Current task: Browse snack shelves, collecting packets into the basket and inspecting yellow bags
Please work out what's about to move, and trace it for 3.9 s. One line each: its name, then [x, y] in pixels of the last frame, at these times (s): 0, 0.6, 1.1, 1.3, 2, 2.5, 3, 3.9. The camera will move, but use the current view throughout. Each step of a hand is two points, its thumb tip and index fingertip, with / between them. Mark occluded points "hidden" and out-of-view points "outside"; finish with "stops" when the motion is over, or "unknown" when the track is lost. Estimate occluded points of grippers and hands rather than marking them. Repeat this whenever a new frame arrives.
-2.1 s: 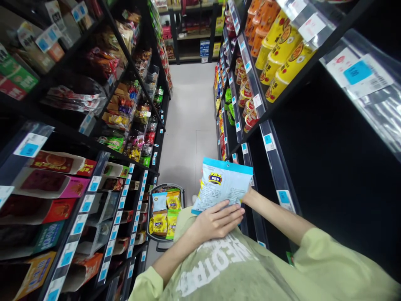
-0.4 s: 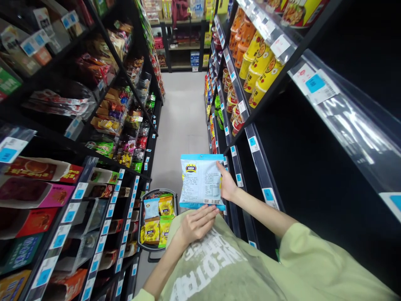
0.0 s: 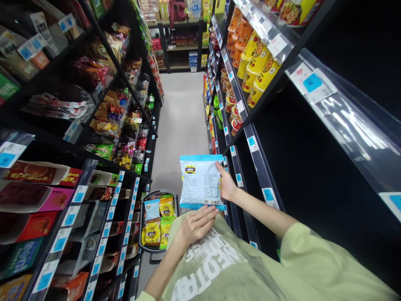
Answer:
yellow snack bag with blue edges and pale blue back: [201, 181] [202, 181] [202, 180] [201, 181] [199, 182] [199, 183] [196, 187] [184, 197]
left hand: [212, 223]/[216, 220] [212, 222]/[216, 220] [211, 222]/[215, 220] [211, 222]/[215, 220] [209, 221]/[217, 220] [209, 222]/[217, 218] [191, 206]/[195, 192] [169, 201]/[175, 198]
right hand: [214, 162]/[200, 167] [214, 162]/[200, 166] [214, 162]/[201, 166] [214, 162]/[200, 166] [211, 165]/[198, 170] [211, 165]/[197, 170] [208, 168]/[195, 176] [196, 182]/[196, 185]

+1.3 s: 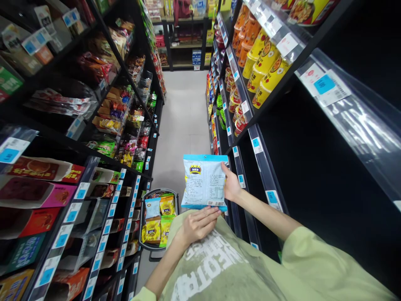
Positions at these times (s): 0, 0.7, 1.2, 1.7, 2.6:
yellow snack bag with blue edges and pale blue back: [205, 181] [203, 183] [202, 183] [200, 188] [187, 197]
left hand: [215, 223]/[218, 221] [212, 222]/[221, 221] [212, 223]/[221, 220] [194, 206]/[199, 193] [172, 201]/[177, 197]
right hand: [218, 162]/[204, 166] [215, 166]/[202, 170] [215, 166]/[201, 170] [212, 169]/[198, 176] [199, 182]/[198, 185]

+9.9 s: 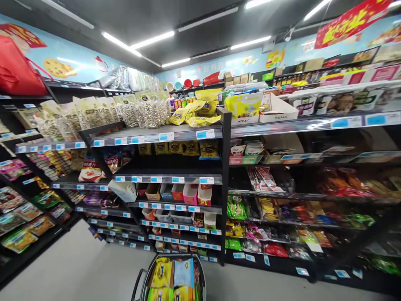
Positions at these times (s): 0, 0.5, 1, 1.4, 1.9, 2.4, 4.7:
yellow snack bag with green edges: [183, 294] [214, 300] outside [271, 290] [278, 294] [278, 294] outside

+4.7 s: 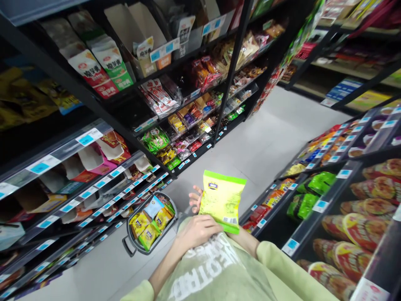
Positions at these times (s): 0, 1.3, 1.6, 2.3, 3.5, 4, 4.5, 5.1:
yellow snack bag with green edges: [222, 201] [220, 199] [219, 197] [209, 185] [201, 191] stops
left hand: [214, 229]/[224, 230] [211, 222]/[219, 224] [211, 220]/[217, 221] [208, 209]/[201, 188] [204, 208]/[201, 201] stops

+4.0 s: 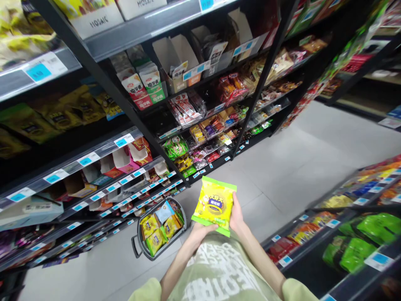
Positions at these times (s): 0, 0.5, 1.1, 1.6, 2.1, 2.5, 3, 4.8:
yellow snack bag with green edges: [215, 206] [215, 206] [218, 205] [212, 204] [211, 205] [210, 204] [209, 203] [227, 216]
left hand: [219, 226]/[215, 216] [220, 227]/[216, 216] [220, 224]/[217, 214] [206, 211]/[206, 205] [204, 211]/[206, 207] [202, 210]/[204, 206] [212, 223]/[208, 210] [217, 239]/[229, 240]
right hand: [231, 191]/[218, 192] [231, 192]/[218, 192] [234, 192]/[222, 192] [227, 189]/[215, 189] [223, 193]/[218, 192] [217, 198]/[215, 194] [211, 202]/[213, 195] [216, 198]/[208, 192]

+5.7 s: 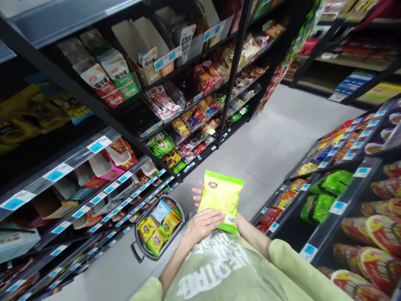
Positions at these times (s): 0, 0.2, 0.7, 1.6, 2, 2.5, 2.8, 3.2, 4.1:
yellow snack bag with green edges: [221, 200] [221, 200] [221, 201] [222, 200] [218, 197] [215, 196] [210, 192] [200, 191] [199, 194]
left hand: [216, 224]/[227, 221] [216, 225]/[228, 220] [217, 225]/[229, 220] [215, 223]/[226, 220] [213, 217]/[222, 214] [204, 214]/[213, 198] [204, 210]/[205, 194] [196, 202]/[192, 194] [183, 198]/[188, 193]

